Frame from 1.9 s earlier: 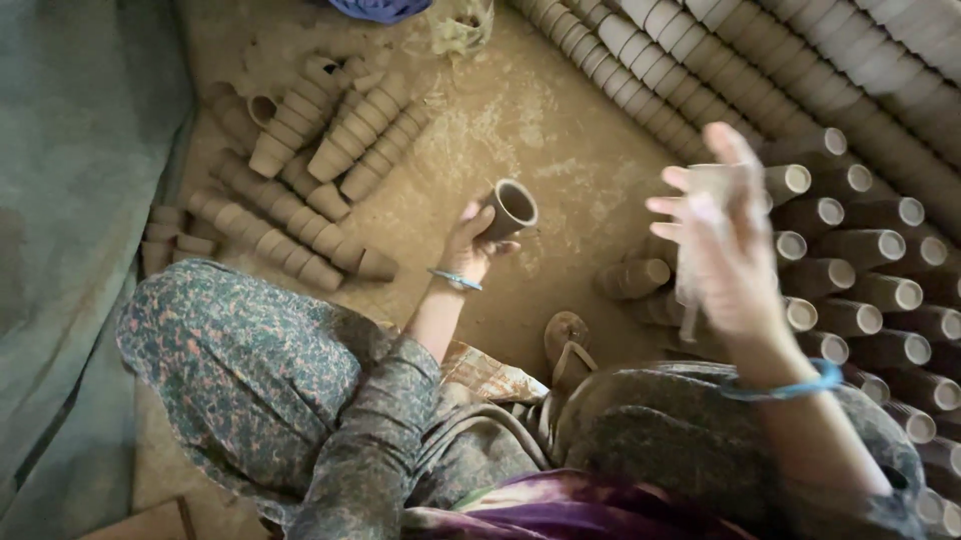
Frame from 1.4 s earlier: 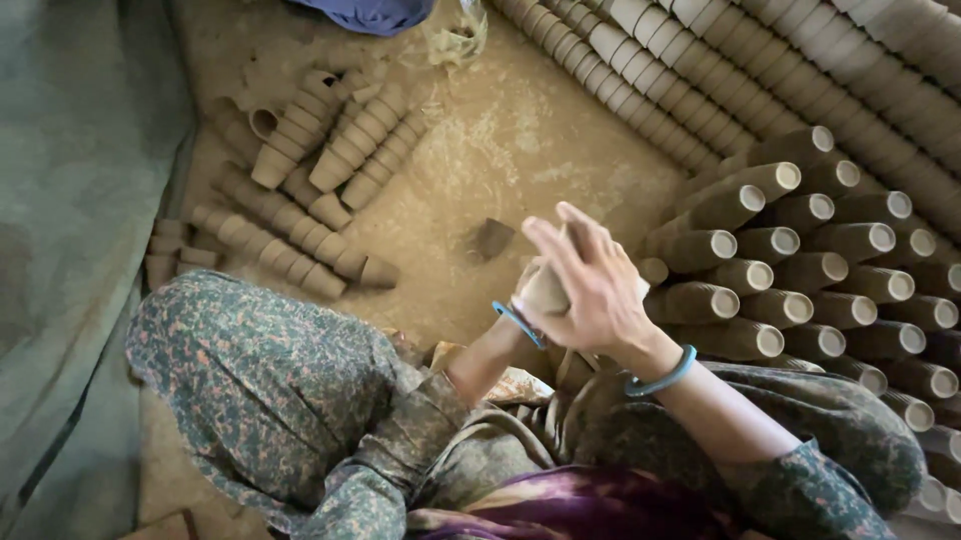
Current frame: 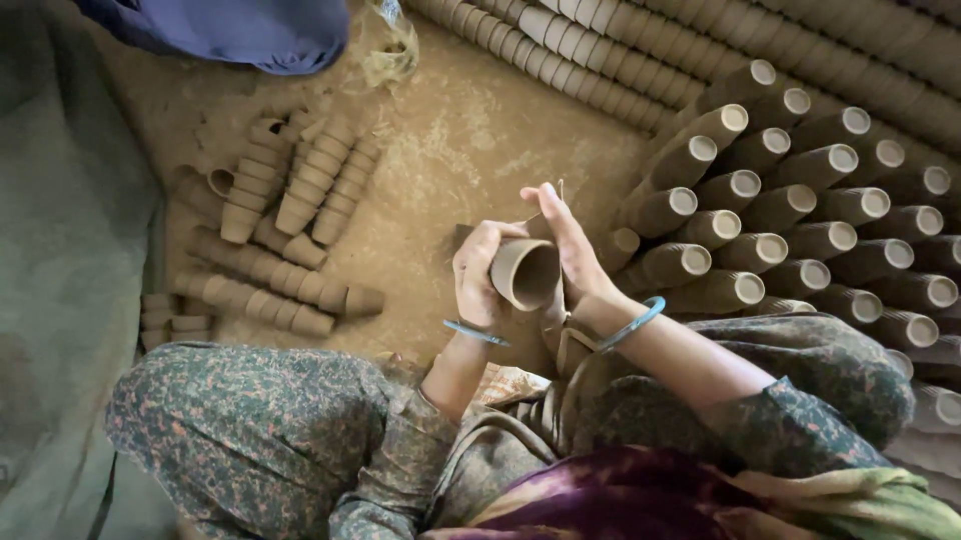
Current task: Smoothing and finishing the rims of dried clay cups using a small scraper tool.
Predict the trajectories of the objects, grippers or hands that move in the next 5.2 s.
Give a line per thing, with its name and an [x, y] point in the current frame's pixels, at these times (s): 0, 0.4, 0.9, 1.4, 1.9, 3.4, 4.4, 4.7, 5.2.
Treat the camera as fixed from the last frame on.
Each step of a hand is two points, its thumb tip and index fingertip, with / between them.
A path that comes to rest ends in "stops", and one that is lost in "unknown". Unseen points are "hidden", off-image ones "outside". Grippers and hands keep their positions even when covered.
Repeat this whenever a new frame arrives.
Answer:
folded sandpaper scraper: [560, 247] [559, 238] [743, 158] [745, 146] [735, 160] [552, 243] [584, 234] [523, 267] [539, 258]
dried clay cup: [524, 272] [499, 182] [619, 234] [615, 235] [617, 243] hidden hidden hidden hidden
dried clay cup: [463, 237] [463, 237] [463, 237] [463, 237] [463, 237] [501, 237] [536, 267] [512, 266] [526, 268]
left hand: [494, 235]/[522, 240] [492, 185]/[487, 167] [626, 249]/[629, 210] [638, 253]/[616, 213] [621, 265]/[599, 218] [478, 230]/[498, 223] [509, 238]/[530, 229] [501, 243]/[537, 213] [533, 247]/[545, 240]
right hand: [549, 193]/[525, 197] [532, 186]/[536, 162] [703, 121]/[749, 31] [699, 147]/[746, 39] [689, 167]/[731, 50] [514, 266]/[543, 148] [556, 191]/[552, 171] [497, 275]/[507, 191] [505, 235]/[511, 188]

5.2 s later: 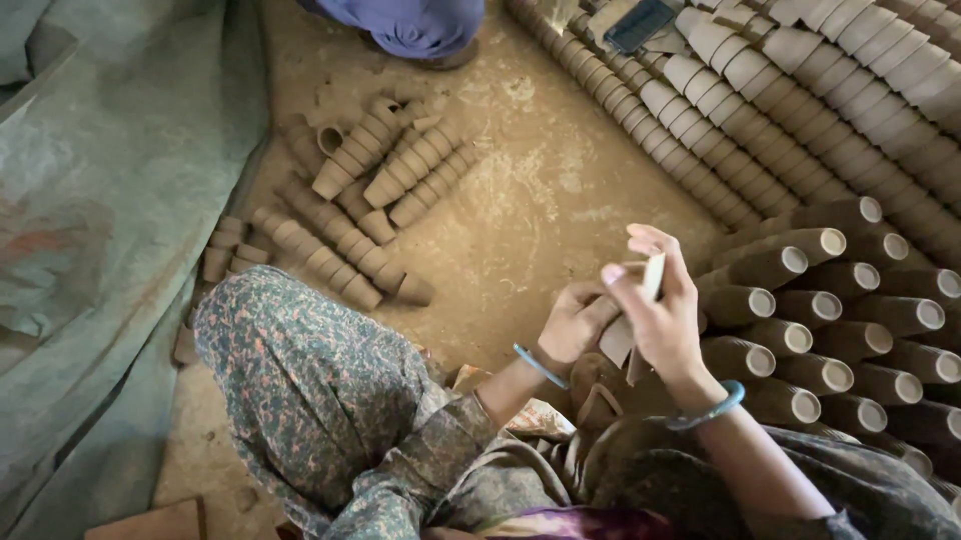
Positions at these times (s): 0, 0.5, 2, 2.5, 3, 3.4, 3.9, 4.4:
folded sandpaper scraper: [637, 307] [635, 344] [951, 336] [866, 334] [825, 334] [835, 322] [864, 292] [832, 299]
dried clay cup: [613, 312] [638, 306] [723, 324] [684, 336] [687, 336] stops
left hand: [620, 296]/[632, 294] [635, 291]/[635, 275] [681, 338]/[700, 320] [694, 354]/[702, 326] [705, 361]/[693, 326] [667, 367]/[650, 328] [669, 360]/[652, 324] [577, 319]/[572, 294]
right hand: [613, 275]/[631, 235] [699, 274]/[634, 249] outside unknown

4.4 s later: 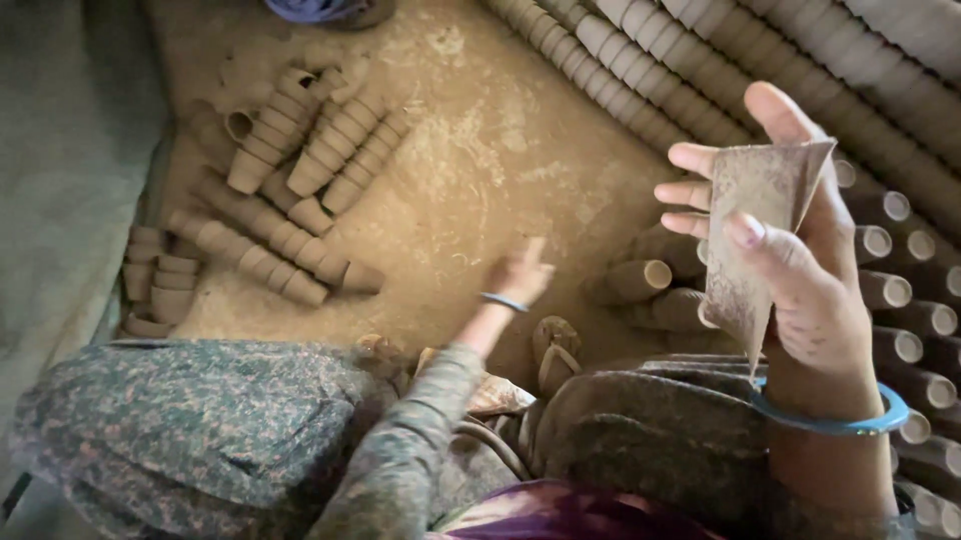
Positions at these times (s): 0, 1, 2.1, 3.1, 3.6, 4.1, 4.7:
folded sandpaper scraper: [755, 233] [664, 242] [566, 264] [547, 309] [564, 271] [517, 291] [521, 273]
dried clay cup: [360, 278] [485, 265] [523, 273] [467, 294] [430, 215] [497, 275] [488, 267]
left hand: [546, 270]/[537, 244] [504, 261]/[483, 233] [558, 257]/[569, 246] [534, 250]/[534, 238] [428, 180]/[450, 192] [491, 228]/[503, 220] [499, 229]/[509, 246]
right hand: [739, 225]/[767, 95] [613, 235]/[663, 125] [546, 222]/[562, 178] [598, 239]/[546, 230] [543, 249]/[561, 176] [484, 303]/[494, 224] [487, 280]/[512, 204]

